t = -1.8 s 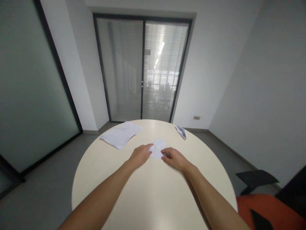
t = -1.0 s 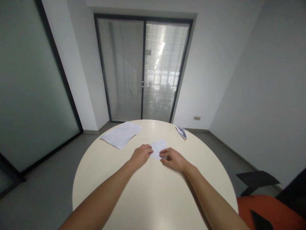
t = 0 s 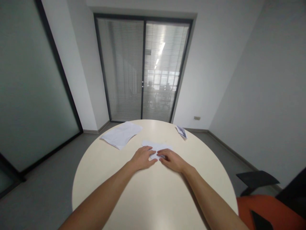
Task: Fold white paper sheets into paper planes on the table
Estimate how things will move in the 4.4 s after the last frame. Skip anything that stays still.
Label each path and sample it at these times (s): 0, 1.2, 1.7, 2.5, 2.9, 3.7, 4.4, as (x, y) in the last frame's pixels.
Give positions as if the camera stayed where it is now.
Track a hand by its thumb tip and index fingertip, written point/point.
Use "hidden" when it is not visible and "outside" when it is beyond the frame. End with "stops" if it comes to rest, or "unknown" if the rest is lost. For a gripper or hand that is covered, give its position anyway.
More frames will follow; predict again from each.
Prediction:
folded white paper sheet: (157, 151) (157, 152) (158, 153) (159, 156) (159, 158) stops
left hand: (156, 160)/(156, 152) (156, 159)/(158, 155) (157, 163)/(159, 157) (157, 164)/(161, 161) (157, 159)/(159, 160) (153, 157)/(152, 147) (153, 157)/(154, 149)
right hand: (161, 159)/(157, 155) (159, 161)/(157, 154) (164, 155)/(162, 152) (166, 154)/(165, 147) (165, 155)/(164, 150) (164, 157)/(163, 151) (165, 156)/(162, 153)

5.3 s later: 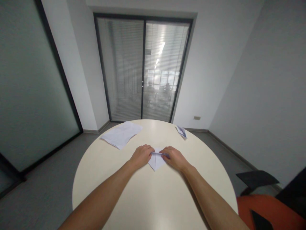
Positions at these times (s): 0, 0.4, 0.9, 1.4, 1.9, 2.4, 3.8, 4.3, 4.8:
folded white paper sheet: (156, 157) (156, 157) (156, 156) (156, 152) (156, 153) (156, 153) (157, 148) (158, 146) (159, 146)
left hand: (150, 154)/(154, 154) (151, 155)/(154, 156) (152, 155)/(155, 156) (156, 159)/(157, 152) (157, 163)/(157, 151) (156, 161)/(157, 152) (150, 150)/(151, 148) (148, 147)/(148, 145) (146, 144)/(148, 141)
right hand: (164, 156)/(159, 154) (163, 158)/(158, 156) (162, 156)/(158, 156) (162, 157)/(158, 153) (161, 159)/(156, 153) (161, 159)/(157, 153) (166, 152)/(162, 151) (169, 150)/(167, 147) (170, 144)/(170, 141)

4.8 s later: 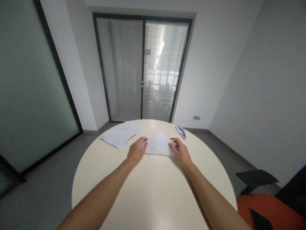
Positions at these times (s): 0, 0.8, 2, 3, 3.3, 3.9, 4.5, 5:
folded white paper sheet: (158, 145) (158, 151) (160, 151) (159, 156) (159, 152) (156, 148) stops
left hand: (146, 143)/(147, 140) (147, 149)/(148, 146) (156, 159)/(158, 155) (153, 157)/(159, 159) (151, 156)/(158, 155) (153, 155)/(154, 152) stops
right hand: (170, 143)/(170, 140) (171, 148)/(172, 141) (176, 151)/(172, 142) (166, 152)/(164, 148) (163, 154)/(160, 149) (160, 160)/(156, 154) stops

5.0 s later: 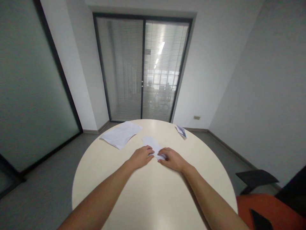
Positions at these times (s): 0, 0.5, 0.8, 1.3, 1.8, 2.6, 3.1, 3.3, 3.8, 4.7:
right hand: (160, 161)/(158, 155) (159, 159)/(158, 156) (159, 158)/(157, 156) (161, 156)/(160, 156) (161, 156)/(159, 156) (162, 159)/(158, 157) (162, 160)/(157, 159) (162, 160)/(156, 159) (160, 162)/(154, 158) (158, 161)/(154, 161)

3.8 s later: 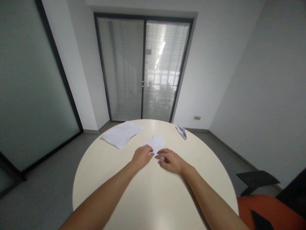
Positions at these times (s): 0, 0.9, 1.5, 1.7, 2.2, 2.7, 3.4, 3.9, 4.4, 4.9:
right hand: (161, 162)/(155, 158) (159, 162)/(155, 161) (159, 162)/(156, 163) (159, 162)/(154, 161) (158, 161)/(153, 159) (160, 163)/(157, 165) (160, 164)/(161, 166) (161, 163)/(159, 164) (161, 162)/(157, 160) (160, 164)/(157, 163)

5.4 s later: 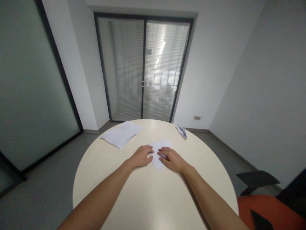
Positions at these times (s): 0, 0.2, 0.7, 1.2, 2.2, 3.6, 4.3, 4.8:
folded white paper sheet: (158, 153) (158, 154) (158, 154) (157, 153) (159, 151) (153, 152) (157, 147) (157, 146)
right hand: (160, 158)/(156, 154) (161, 158)/(158, 153) (162, 161)/(160, 152) (164, 155)/(162, 151) (168, 152)/(169, 146) (160, 166)/(158, 160) (162, 161)/(159, 156) (160, 159)/(157, 157)

